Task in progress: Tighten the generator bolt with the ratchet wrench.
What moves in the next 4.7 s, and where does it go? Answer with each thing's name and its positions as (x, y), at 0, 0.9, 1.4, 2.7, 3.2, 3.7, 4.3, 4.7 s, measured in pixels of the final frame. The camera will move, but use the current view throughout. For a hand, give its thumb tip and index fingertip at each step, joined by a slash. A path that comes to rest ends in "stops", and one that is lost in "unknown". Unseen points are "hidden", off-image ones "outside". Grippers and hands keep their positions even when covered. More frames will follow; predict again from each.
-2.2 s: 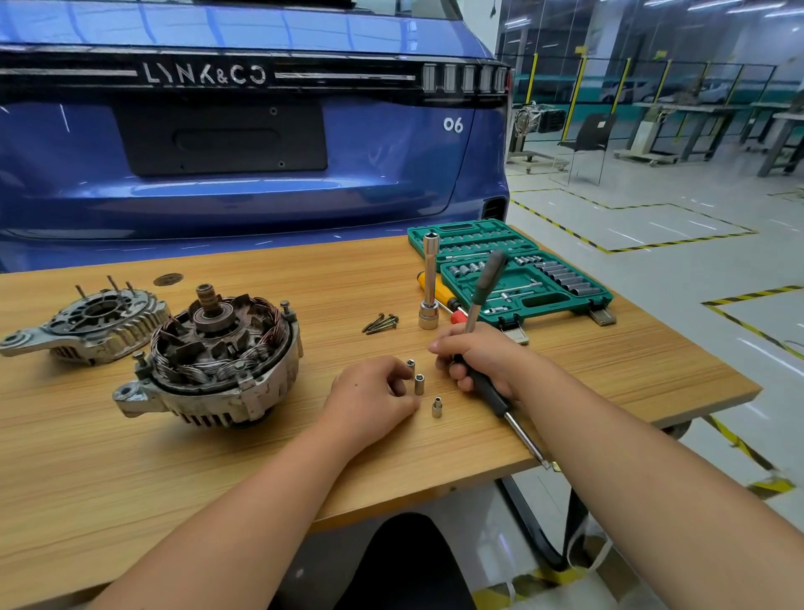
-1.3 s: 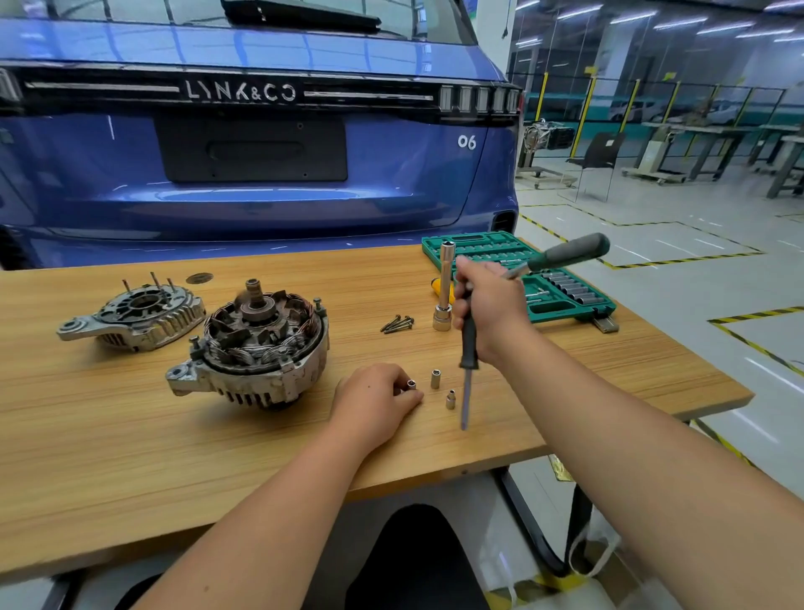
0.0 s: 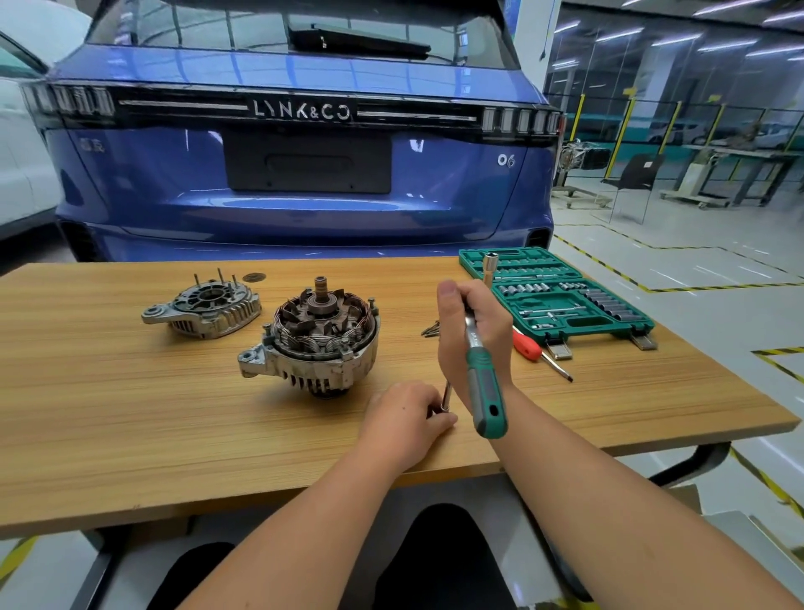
ratchet wrench with green-grey handle and black extension: (471, 330) (372, 194) (367, 190) (361, 181) (284, 185) (328, 181) (323, 213) (288, 179)
small silver socket: (443, 411) (338, 338) (335, 337) (333, 333) (307, 335) (329, 336) (326, 333) (332, 335)
left hand: (447, 407)/(442, 410) (363, 382)/(363, 374) (351, 339)/(344, 328) (346, 357)/(334, 344) (336, 362)/(330, 315) (353, 358)/(339, 312) stops
right hand: (449, 279)/(441, 308) (329, 132)/(329, 190) (324, 128)/(320, 178) (331, 141)/(318, 157) (264, 181)/(260, 193) (301, 172)/(296, 183) (298, 176)/(280, 171) (277, 163)/(267, 165)

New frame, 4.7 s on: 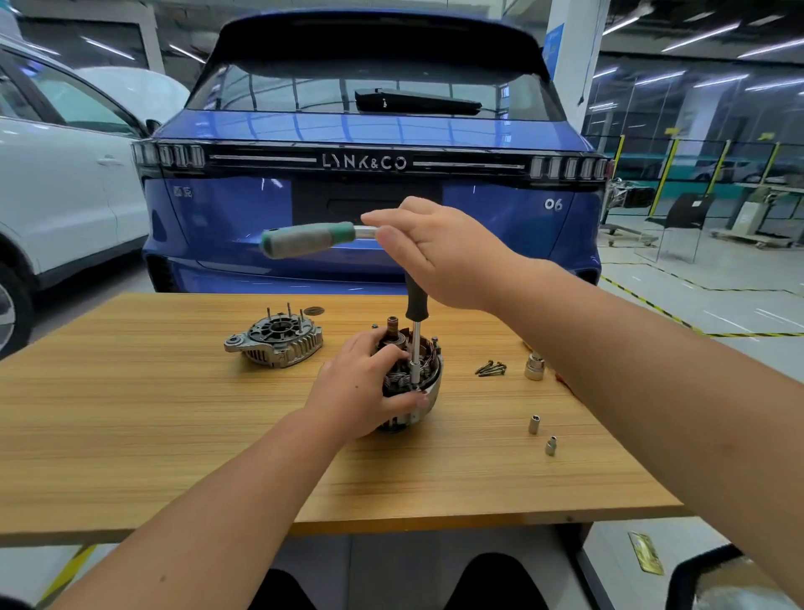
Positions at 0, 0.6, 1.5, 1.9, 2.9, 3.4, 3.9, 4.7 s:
ratchet wrench with green-grey handle and black extension: (383, 235) (440, 238) (389, 230) (422, 239) (393, 236) (433, 240) (420, 223) (405, 220)
small silver socket: (416, 374) (411, 374) (415, 376) (413, 378) (415, 375) (417, 372) (413, 347) (417, 332)
left hand: (425, 395)/(404, 351) (421, 390)/(405, 351) (421, 391)/(405, 352) (422, 391)/(405, 352) (423, 390)/(407, 354) (423, 389)/(408, 351) (422, 367)/(407, 336) (421, 362)/(400, 337)
right hand: (379, 223)/(364, 222) (441, 206)/(427, 205) (378, 219)/(410, 251) (396, 223)/(390, 231) (382, 234)/(384, 213) (413, 226)/(406, 237) (411, 204)/(400, 190) (393, 216)/(401, 205)

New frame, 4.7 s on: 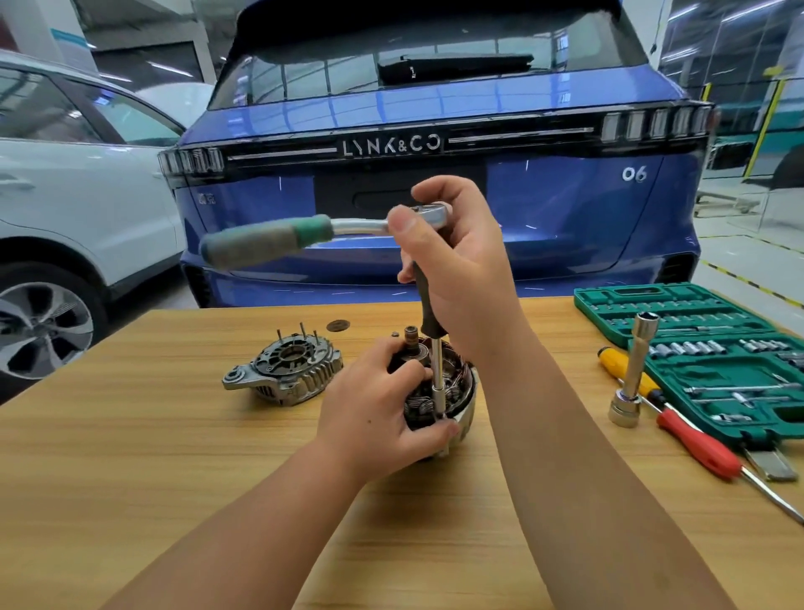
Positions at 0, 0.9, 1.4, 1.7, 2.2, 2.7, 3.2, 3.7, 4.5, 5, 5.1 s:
ratchet wrench with green-grey handle and black extension: (415, 224) (430, 221) (422, 249) (439, 221) (436, 230) (424, 241) (446, 222) (429, 231) (424, 232) (443, 222) (444, 228)
right hand: (394, 219)/(407, 200) (423, 222)/(407, 190) (412, 215)/(384, 212) (415, 223)/(433, 189) (433, 214)/(439, 209) (408, 253)/(373, 217) (424, 210)/(436, 202) (439, 213)/(398, 223) (440, 219)/(385, 215) (421, 215)/(437, 200) (433, 203)/(416, 213)

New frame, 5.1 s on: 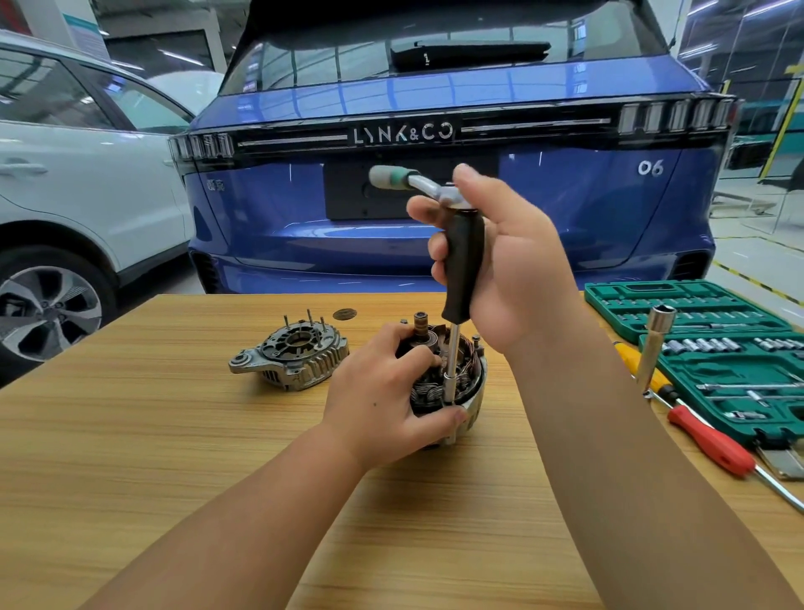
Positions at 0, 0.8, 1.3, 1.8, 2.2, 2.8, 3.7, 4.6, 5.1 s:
ratchet wrench with green-grey handle and black extension: (460, 209) (436, 210) (450, 227) (457, 211) (426, 214) (449, 209) (454, 210) (469, 210) (447, 220)
right hand: (450, 182)/(431, 193) (408, 222)/(397, 193) (440, 196)/(423, 187) (460, 180)/(423, 201) (402, 227)/(390, 201) (441, 191)/(441, 190) (423, 221)/(417, 198) (474, 183)/(440, 200) (439, 222)/(403, 198)

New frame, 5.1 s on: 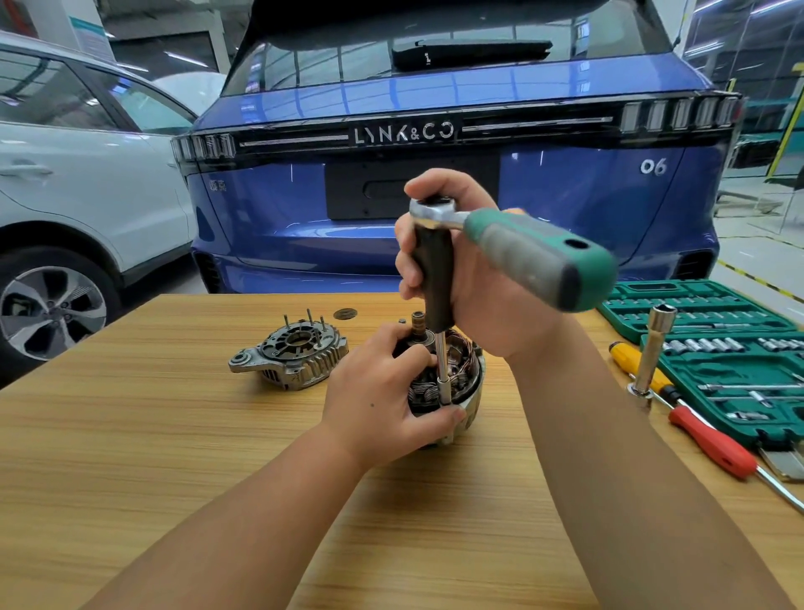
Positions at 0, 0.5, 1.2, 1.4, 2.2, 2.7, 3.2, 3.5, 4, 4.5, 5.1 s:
ratchet wrench with green-grey handle and black extension: (441, 219) (459, 206) (443, 218) (453, 210) (450, 212) (444, 220) (439, 219) (442, 219) (464, 212) (488, 203) (493, 205)
small silver socket: (445, 391) (447, 390) (445, 392) (446, 392) (443, 394) (447, 394) (446, 395) (448, 395) (451, 391) (467, 386) (473, 383)
left hand: (460, 405)/(436, 361) (461, 404)/(434, 362) (460, 406)/(436, 362) (460, 406)/(433, 364) (460, 407)/(433, 365) (463, 404)/(434, 365) (460, 407)/(431, 365) (461, 406)/(430, 366) (465, 402)/(431, 362) (469, 419)/(429, 360) (468, 428)/(434, 357)
right hand: (433, 221)/(398, 197) (445, 187)/(444, 182) (441, 203)/(417, 174) (448, 189)/(427, 185) (478, 165)/(413, 190) (429, 195)/(420, 194) (416, 192)/(417, 194) (421, 188)/(419, 192) (470, 162)/(444, 196) (495, 150)/(476, 182) (496, 156)/(475, 191)

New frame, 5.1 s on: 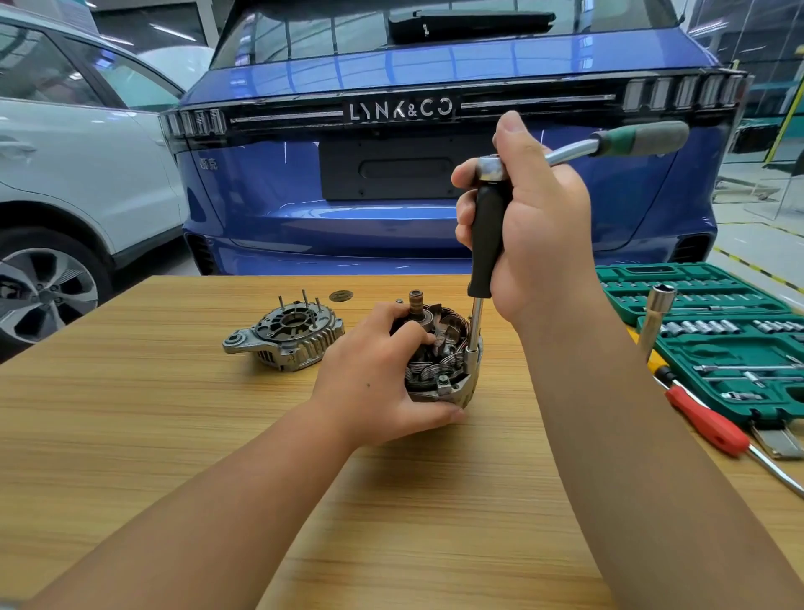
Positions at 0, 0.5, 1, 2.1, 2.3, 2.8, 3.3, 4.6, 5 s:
ratchet wrench with green-grey handle and black extension: (495, 177) (484, 178) (461, 182) (443, 185) (438, 186) (438, 184) (430, 183) (453, 183) (446, 183)
small silver socket: (471, 361) (462, 366) (446, 370) (444, 373) (444, 372) (447, 370) (450, 369) (441, 374) (439, 376)
left hand: (465, 406)/(431, 336) (457, 386)/(430, 344) (459, 386)/(428, 348) (458, 386)/(427, 347) (458, 385)/(427, 348) (461, 382)/(428, 350) (465, 381)/(427, 353) (458, 394)/(429, 342) (448, 392)/(430, 342)
right hand: (499, 125)/(477, 163) (486, 124)/(464, 163) (458, 132)/(450, 182) (422, 142)/(436, 182) (413, 141)/(421, 183) (416, 139)/(408, 184) (409, 137)/(397, 184) (438, 164)/(441, 167) (433, 162)/(432, 163)

